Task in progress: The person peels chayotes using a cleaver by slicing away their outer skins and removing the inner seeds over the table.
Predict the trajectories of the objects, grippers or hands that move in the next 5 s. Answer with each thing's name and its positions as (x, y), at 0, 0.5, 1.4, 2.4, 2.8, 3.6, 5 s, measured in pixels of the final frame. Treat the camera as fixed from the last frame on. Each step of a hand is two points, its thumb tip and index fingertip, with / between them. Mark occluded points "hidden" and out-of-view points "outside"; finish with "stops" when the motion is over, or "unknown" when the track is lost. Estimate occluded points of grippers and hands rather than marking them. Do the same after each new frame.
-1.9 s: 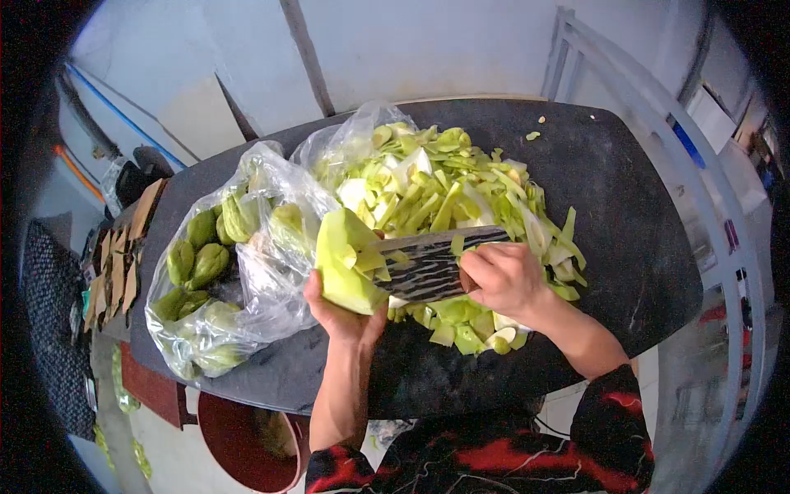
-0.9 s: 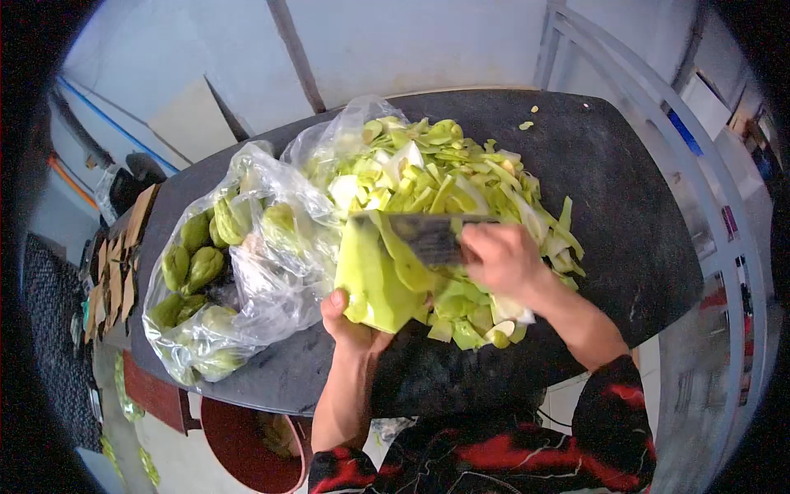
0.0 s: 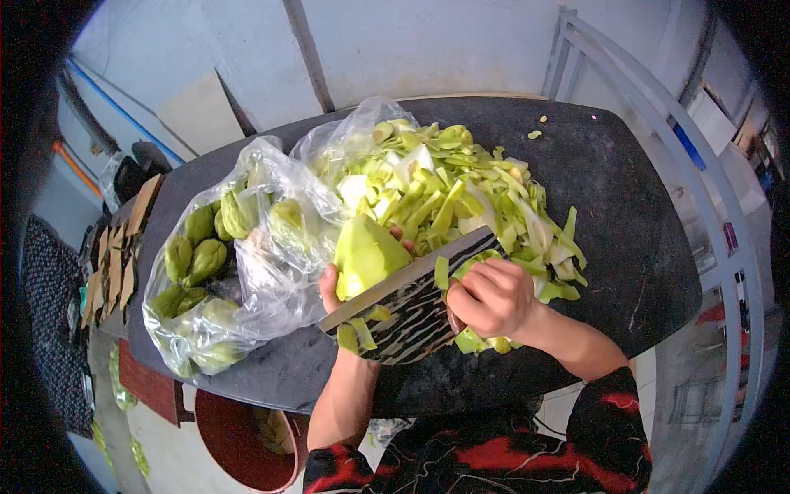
cleaver with black patterned blade: (411, 305) (411, 310) (421, 271) (412, 298) (425, 268) (430, 251) (414, 289)
peeled pale green chayote: (368, 259) (368, 257) (373, 280) (366, 254) (351, 260) (375, 281) (359, 251)
left hand: (325, 267)/(374, 226) (327, 276)/(375, 228) (330, 285)/(373, 235) (325, 268)/(376, 228) (313, 270)/(351, 224) (333, 288)/(369, 236) (318, 280)/(359, 229)
right hand: (457, 298)/(464, 295) (455, 308)/(471, 304) (466, 280)/(471, 272) (455, 296)/(465, 292) (463, 276)/(474, 276) (467, 268)/(472, 257) (462, 293)/(474, 290)

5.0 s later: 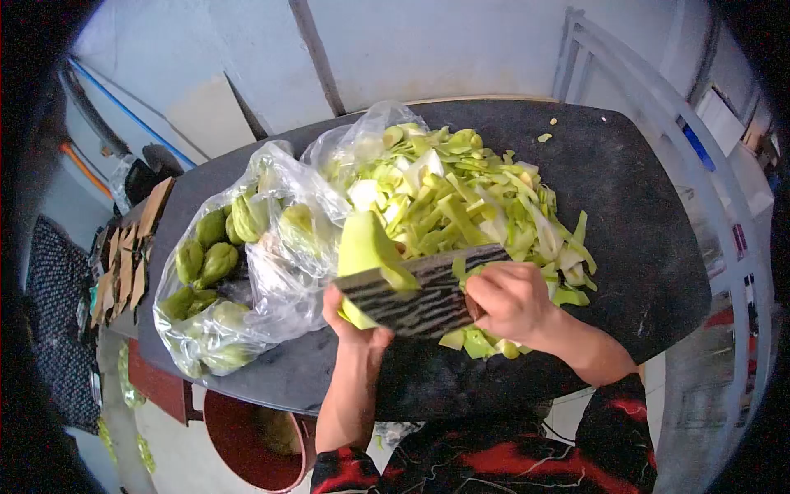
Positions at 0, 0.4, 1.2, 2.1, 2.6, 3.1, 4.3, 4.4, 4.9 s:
cleaver with black patterned blade: (422, 295) (432, 272) (423, 294) (429, 275) (431, 276) (429, 277) (417, 324) (417, 325) (415, 303)
peeled pale green chayote: (368, 257) (377, 285) (370, 258) (367, 260) (373, 276) (385, 258) (379, 269) (379, 269) (373, 260)
left hand: (327, 286)/(369, 235) (334, 295)/(376, 251) (323, 266)/(375, 236) (327, 269)/(373, 241) (328, 274)/(372, 243) (343, 277)/(385, 248) (330, 270)/(385, 237) (332, 268)/(387, 238) (326, 272)/(380, 239)
right hand: (471, 300)/(482, 296) (478, 282)/(488, 282) (466, 295)/(475, 293) (470, 281)/(483, 280) (472, 286)/(482, 281) (476, 287)/(482, 280) (455, 323)/(472, 315) (455, 323)/(472, 316) (464, 301)/(474, 298)

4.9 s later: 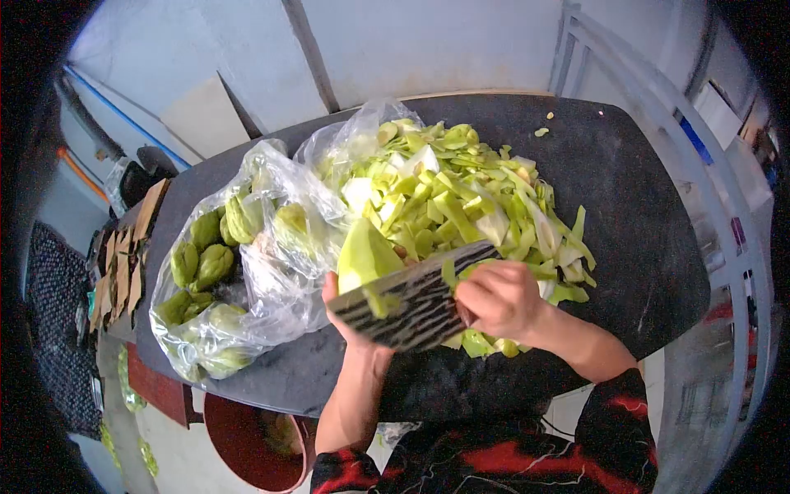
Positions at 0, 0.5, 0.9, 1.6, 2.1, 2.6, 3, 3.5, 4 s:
cleaver with black patterned blade: (412, 304) (416, 291) (431, 264) (434, 223) (403, 264) (380, 270) (401, 270) (386, 283) (392, 284)
peeled pale green chayote: (368, 261) (370, 257) (372, 293) (365, 254) (351, 265) (358, 271) (360, 270) (362, 291) (363, 293)
left hand: (321, 274)/(376, 239) (320, 285)/(372, 246) (317, 286)/(365, 243) (337, 272)/(359, 227) (305, 271)/(351, 238) (309, 268)/(355, 240) (310, 271)/(358, 242) (313, 265)/(347, 252) (321, 261)/(335, 258)
right hand: (462, 301)/(473, 298) (466, 298)/(476, 292) (470, 278)/(477, 273) (463, 276)/(487, 259) (423, 325)/(441, 304) (412, 315)/(425, 297) (418, 326)/(430, 309) (415, 322)/(432, 314) (414, 320)/(428, 311)

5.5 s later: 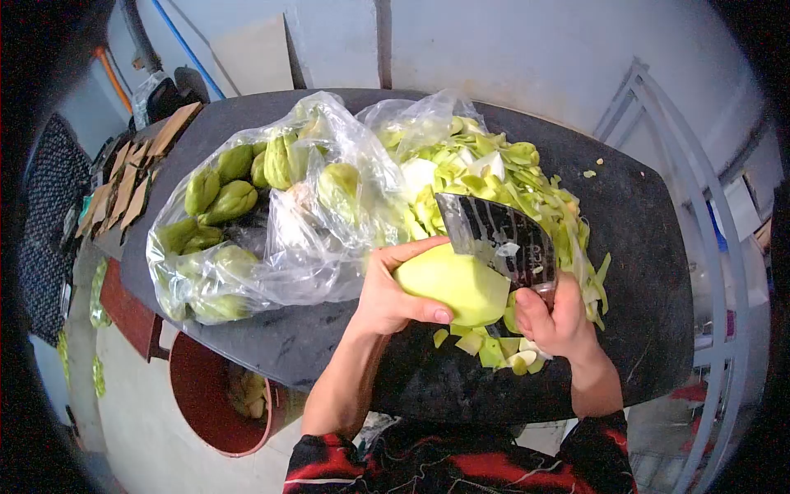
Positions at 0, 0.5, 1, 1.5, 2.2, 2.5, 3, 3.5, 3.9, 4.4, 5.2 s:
cleaver with black patterned blade: (500, 237) (510, 229) (485, 256) (507, 235) (479, 246) (474, 238) (470, 248) (448, 230) (451, 327) (447, 333) (435, 252)
peeled pale green chayote: (453, 285) (460, 278) (454, 296) (464, 283) (462, 288) (461, 283) (468, 291) (455, 273) (446, 282) (452, 271) (348, 224)
left hand: (450, 318)/(452, 243) (455, 313)/(452, 238) (450, 310)/(454, 250) (464, 314)/(462, 242) (461, 311)/(457, 254) (459, 308)/(455, 261) (463, 312)/(460, 268) (439, 294)/(443, 249) (436, 301)/(444, 251) (434, 284)/(450, 251) (295, 244)/(322, 206)
right hand: (513, 291)/(524, 300) (510, 292)/(515, 298) (508, 310)/(510, 289) (484, 329)/(493, 282) (475, 332)/(485, 281) (477, 323)/(487, 276) (487, 329)/(501, 287) (473, 314)/(487, 277) (473, 314)/(483, 313) (470, 307)/(469, 320) (434, 238)/(439, 253)

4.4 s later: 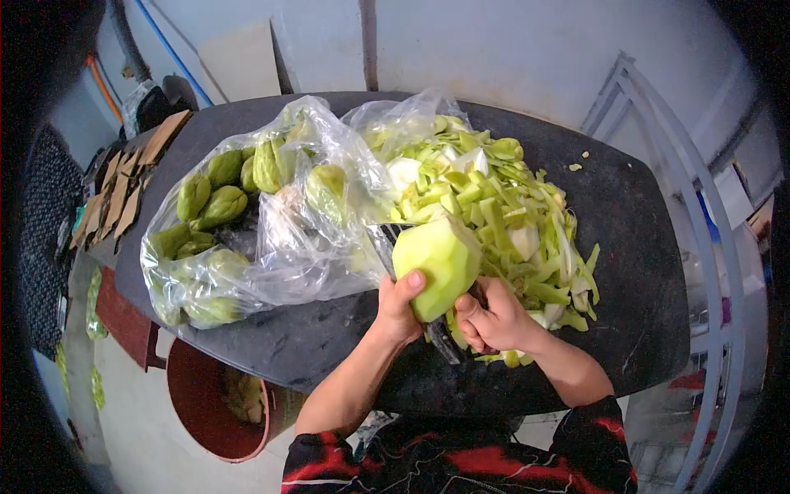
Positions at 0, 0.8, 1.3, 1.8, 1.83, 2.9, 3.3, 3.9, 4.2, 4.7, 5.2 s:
cleaver with black patterned blade: (434, 325) (421, 247) (462, 202) (512, 201) (513, 202) (505, 258) (494, 272) (503, 263) (506, 257) (506, 263) (523, 254)
peeled pale green chayote: (437, 264) (335, 222) (346, 229) (357, 215) (362, 214) (439, 236) (424, 233) (455, 250) (465, 255) (467, 266) (457, 259)
peeled chayote half: hidden (402, 218) (404, 235) stops
left hand: (419, 277)/(435, 245) (284, 243)/(310, 207) (288, 244)/(314, 217) (311, 224)/(335, 195) (316, 221)/(343, 191) (397, 219)/(439, 201) (382, 215)/(429, 191) (426, 243)/(449, 217) (441, 243)/(463, 221) (446, 234)/(468, 230) (433, 226)/(459, 209)
right hand: (456, 298)/(456, 312) (419, 233)/(425, 247) (452, 239)/(457, 247) (519, 252)/(515, 248) (520, 256)/(515, 250) (526, 282)/(523, 286) (517, 293)/(513, 291) (518, 287)/(520, 298) (520, 284)/(521, 296) (520, 287)/(522, 301) (546, 273)/(550, 292)

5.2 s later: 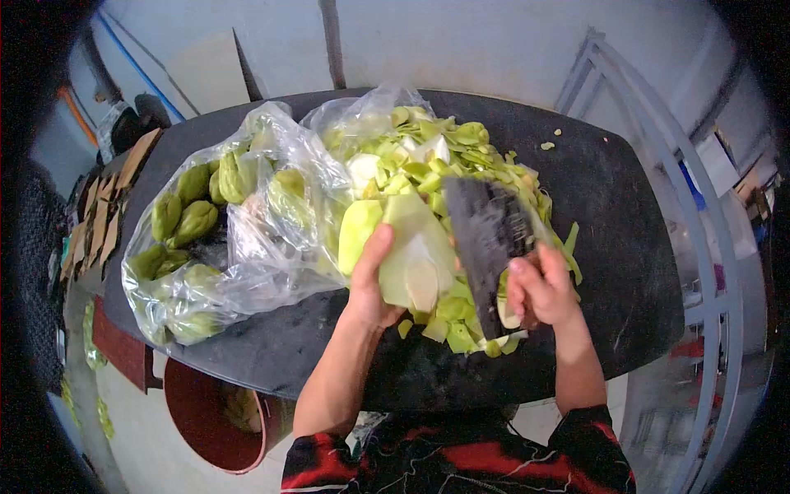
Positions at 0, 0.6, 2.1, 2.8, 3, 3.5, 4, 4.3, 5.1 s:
cleaver with black patterned blade: (486, 241) (381, 312) (374, 256) (380, 241) (382, 241) (408, 230) (442, 204) (433, 223) (428, 220)
peeled pale green chayote: (413, 253) (327, 241) (379, 231) (370, 234) (370, 235) (367, 242) (360, 226) (357, 230) (379, 242)
left hand: (381, 222)/(414, 200) (275, 267)/(296, 199) (351, 240)/(349, 195) (407, 257)/(348, 186) (405, 258)/(350, 185) (400, 272)/(359, 192) (338, 250)/(362, 187) (330, 248)/(353, 187) (357, 266)/(371, 204)
right hand: (513, 259)/(520, 278) (436, 346)/(431, 322) (419, 310)/(419, 288) (419, 292)/(432, 284) (422, 287)/(431, 277) (445, 264)/(452, 250) (466, 231)/(471, 233) (461, 238)/(460, 242) (453, 239)/(464, 249)

